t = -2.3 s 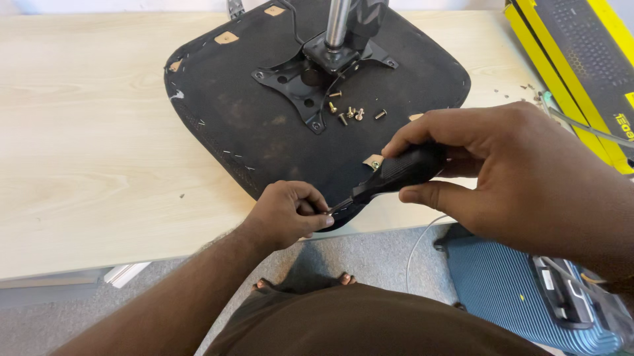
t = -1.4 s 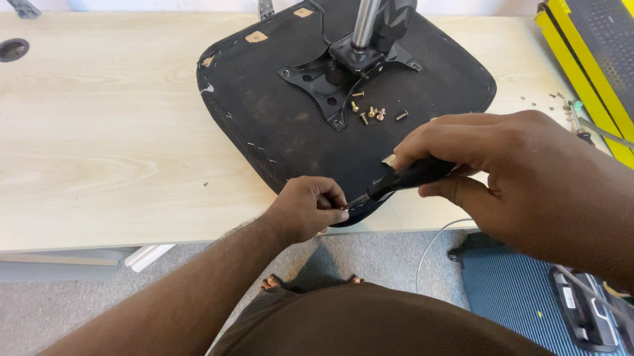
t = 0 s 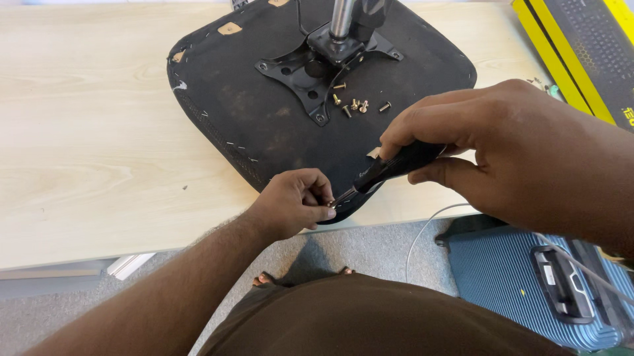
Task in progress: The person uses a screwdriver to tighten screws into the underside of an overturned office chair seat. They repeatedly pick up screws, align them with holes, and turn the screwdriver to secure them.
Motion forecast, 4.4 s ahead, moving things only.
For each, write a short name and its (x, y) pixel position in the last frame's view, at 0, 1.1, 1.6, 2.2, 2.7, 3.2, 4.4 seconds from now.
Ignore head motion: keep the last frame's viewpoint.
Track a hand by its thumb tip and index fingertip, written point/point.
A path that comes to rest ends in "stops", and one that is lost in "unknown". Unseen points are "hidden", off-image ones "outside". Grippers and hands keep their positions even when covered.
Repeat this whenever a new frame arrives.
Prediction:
black-handled screwdriver: (393, 165) (375, 156) (371, 161) (363, 167) (364, 168) (367, 166) (370, 166)
right hand: (418, 184)/(387, 152) (398, 162)/(383, 129) (389, 171)/(369, 141) (400, 173)/(358, 142) (392, 179)/(365, 144) (394, 172)/(369, 140) (395, 183)/(367, 139)

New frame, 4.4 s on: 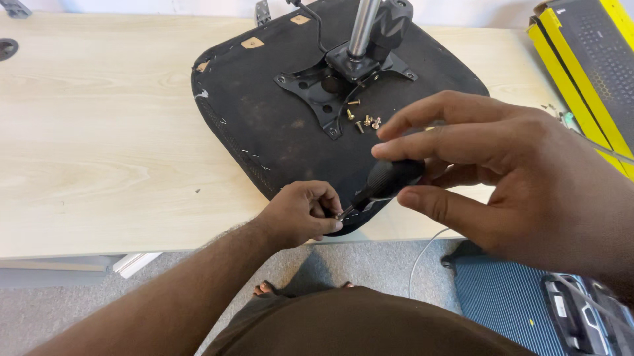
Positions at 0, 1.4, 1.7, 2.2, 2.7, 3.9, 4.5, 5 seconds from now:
black-handled screwdriver: (382, 182) (382, 165) (380, 164) (379, 168) (380, 173) stops
right hand: (406, 199)/(380, 156) (411, 171)/(387, 129) (401, 171)/(388, 130) (401, 181)/(391, 136) (399, 190)/(376, 137) (400, 181)/(385, 144) (398, 185)/(382, 153) (396, 192)/(394, 148)

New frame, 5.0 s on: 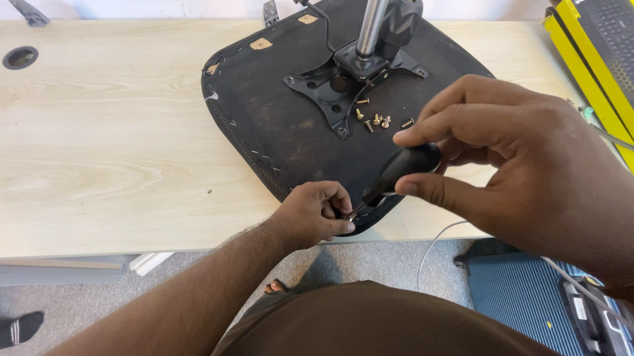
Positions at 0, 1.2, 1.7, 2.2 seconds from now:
right hand: (410, 192)/(408, 147) (425, 189)/(394, 151) (421, 189)/(406, 142) (412, 192)/(403, 141)

